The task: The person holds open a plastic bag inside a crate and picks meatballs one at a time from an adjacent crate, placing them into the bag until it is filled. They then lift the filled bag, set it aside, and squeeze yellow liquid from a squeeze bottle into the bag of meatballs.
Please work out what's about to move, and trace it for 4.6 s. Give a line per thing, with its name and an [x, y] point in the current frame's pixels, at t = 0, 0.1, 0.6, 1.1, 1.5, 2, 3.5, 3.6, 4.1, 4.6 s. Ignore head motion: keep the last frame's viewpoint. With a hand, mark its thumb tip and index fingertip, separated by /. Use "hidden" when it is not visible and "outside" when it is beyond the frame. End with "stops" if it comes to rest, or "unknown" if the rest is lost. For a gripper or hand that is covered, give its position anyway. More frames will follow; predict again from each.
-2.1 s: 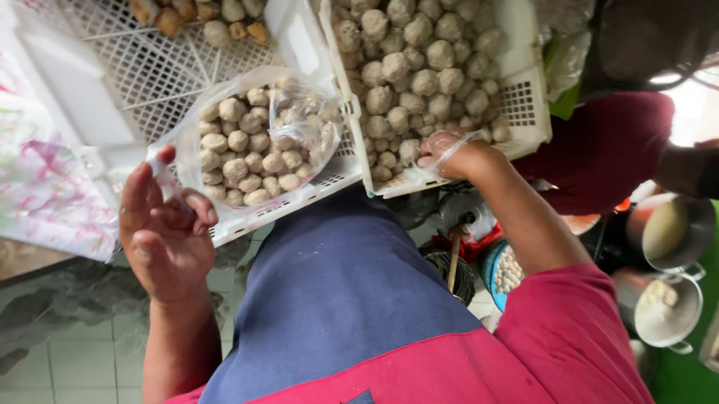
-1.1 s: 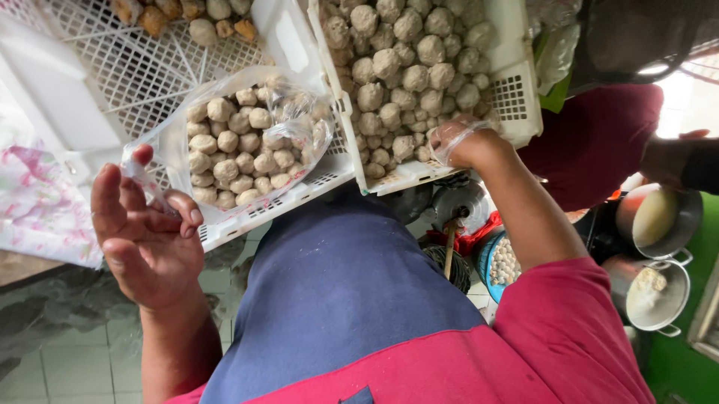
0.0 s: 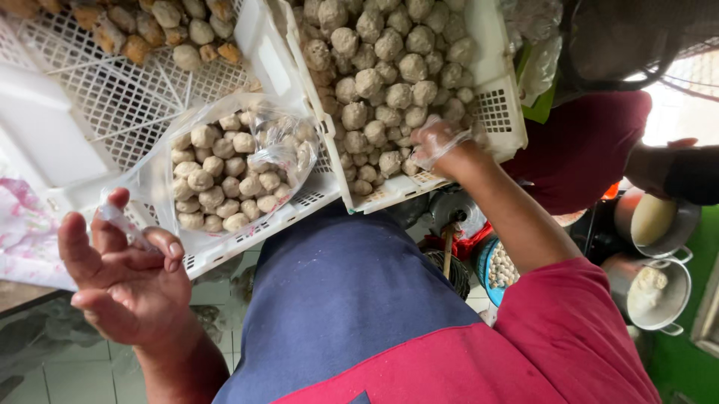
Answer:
clear plastic bag of meatballs: [231, 166] [232, 167] [230, 171] [224, 175] [222, 174] [230, 170] [226, 173] [226, 172] [203, 172] [228, 170]
left hand: [74, 303]/[80, 227] [75, 300]/[79, 224] [73, 299]/[79, 217] [78, 291]/[89, 207] [79, 291]/[90, 206] [74, 295]/[84, 210] [64, 296]/[79, 212] [63, 294]/[81, 212] [84, 272]/[96, 183] [70, 297]/[82, 212]
right hand: [413, 155]/[414, 144] [418, 161]/[418, 154] [305, 185]/[281, 164] [433, 137]/[438, 127] [344, 162]/[330, 144] [429, 159]/[424, 153] [450, 138]/[439, 134] [449, 142]/[437, 132] [340, 166]/[336, 142] [461, 134]/[462, 125]

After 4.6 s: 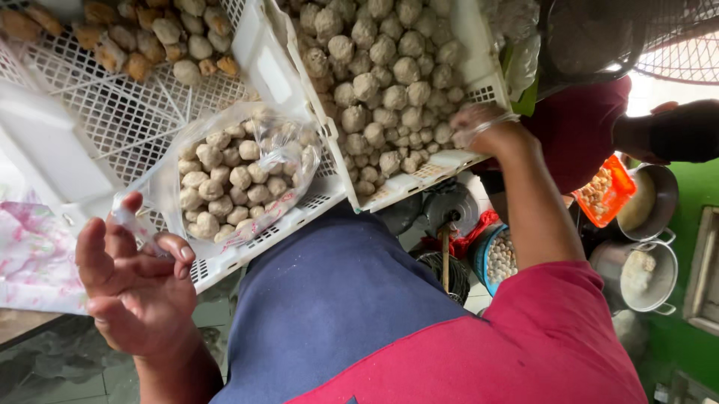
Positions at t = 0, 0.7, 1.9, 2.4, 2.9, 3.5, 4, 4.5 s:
clear plastic bag of meatballs: [238, 174] [232, 179] [238, 181] [237, 179] [222, 178] [240, 177] [240, 179] [223, 181]
left hand: [92, 307]/[96, 224] [103, 298]/[106, 217] [104, 300]/[107, 215] [97, 310]/[101, 224] [110, 289]/[118, 204] [98, 306]/[105, 218] [98, 306]/[106, 218] [110, 289]/[112, 198]
right hand: [454, 131]/[454, 122] [420, 153]/[424, 146] [375, 158]/[368, 140] [418, 149]/[412, 145] [329, 181]/[306, 152] [401, 150]/[396, 141] [349, 175]/[331, 151] [360, 167]/[353, 146]

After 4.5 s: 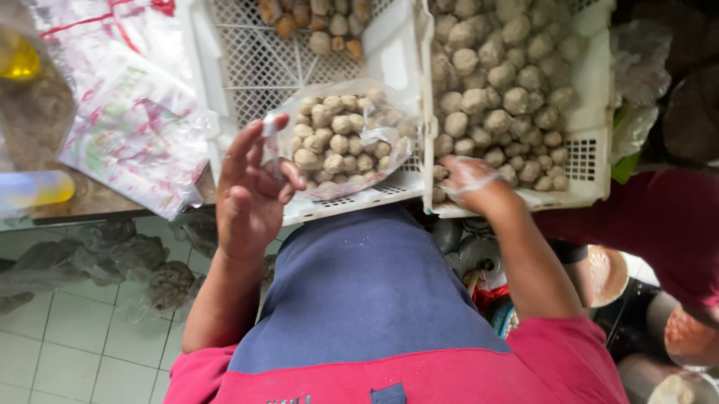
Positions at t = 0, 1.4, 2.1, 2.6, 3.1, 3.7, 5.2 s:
left hand: [232, 194]/[253, 123] [224, 210]/[246, 138] [235, 206]/[256, 134] [232, 197]/[257, 129] [242, 189]/[265, 117] [230, 197]/[257, 129] [218, 210]/[230, 148]
right hand: [439, 179]/[438, 158] [433, 169]/[429, 154] [410, 159]/[396, 141] [442, 188]/[444, 185] [347, 135]/[346, 88] [469, 147]/[469, 136] [491, 179]/[499, 184]

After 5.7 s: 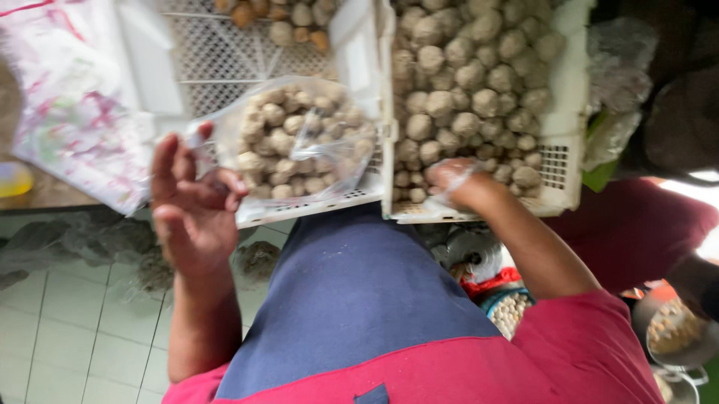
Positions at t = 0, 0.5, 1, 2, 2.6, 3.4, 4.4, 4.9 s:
clear plastic bag of meatballs: [298, 141] [277, 149] [286, 148] [284, 149] [268, 148] [284, 148] [283, 147] [279, 144]
left hand: [155, 219]/[170, 142] [152, 212]/[183, 134] [147, 214]/[182, 136] [143, 220]/[179, 139] [158, 208]/[196, 130] [149, 214]/[191, 138] [149, 218]/[187, 141] [156, 210]/[193, 126]
right hand: [434, 190]/[441, 183] [369, 158]/[362, 137] [411, 200]/[415, 192] [423, 190]/[426, 178] [403, 187]/[406, 177] [415, 186]/[415, 174] [428, 164]/[432, 154] [422, 189]/[425, 178]

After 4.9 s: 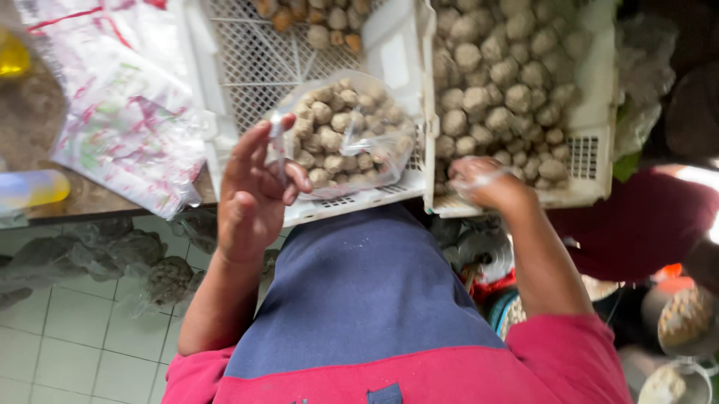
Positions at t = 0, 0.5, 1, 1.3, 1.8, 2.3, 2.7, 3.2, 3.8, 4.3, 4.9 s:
clear plastic bag of meatballs: [346, 135] [337, 139] [349, 137] [349, 134] [327, 137] [344, 134] [353, 138] [331, 136] [351, 138] [338, 138] [352, 140]
left hand: [236, 200]/[261, 121] [252, 188]/[278, 113] [232, 205]/[260, 132] [233, 200]/[260, 126] [252, 187]/[275, 113] [242, 198]/[264, 122] [233, 204]/[258, 128] [248, 192]/[270, 113] [232, 205]/[258, 130] [244, 195]/[264, 115] [231, 210]/[257, 133]
right hand: [450, 185]/[452, 175] [341, 117]/[336, 95] [470, 162]/[467, 157] [443, 193]/[442, 183] [379, 137]/[371, 115] [428, 117]/[424, 102] [459, 196]/[458, 187] [384, 152]/[371, 130] [442, 193]/[437, 179] [445, 198]/[439, 180] [445, 188]/[438, 166]

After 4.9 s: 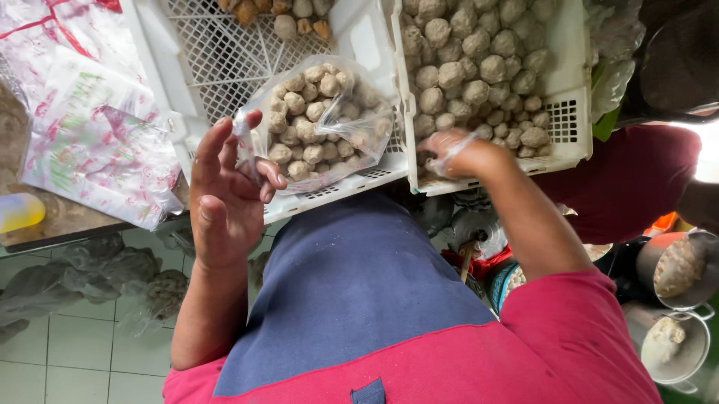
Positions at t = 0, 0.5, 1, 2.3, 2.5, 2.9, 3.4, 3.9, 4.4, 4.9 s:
clear plastic bag of meatballs: [322, 123] [328, 121] [308, 119] [317, 123] [329, 123] [326, 121] [314, 118] [329, 121] [310, 120] [324, 122]
left hand: [204, 206]/[224, 126] [201, 202]/[220, 124] [211, 190]/[228, 108] [196, 196]/[217, 121] [185, 203]/[211, 126] [191, 199]/[213, 121] [199, 193]/[223, 117] [188, 202]/[217, 124] [209, 187]/[234, 112] [193, 202]/[221, 123]
right hand: [428, 168]/[419, 146] [432, 175]/[429, 171] [340, 143]/[315, 107] [397, 136]/[380, 122] [500, 127]/[485, 120] [468, 169]/[460, 158] [388, 144]/[373, 127] [438, 173]/[444, 168] [398, 160]/[393, 151] [486, 131]/[480, 125]

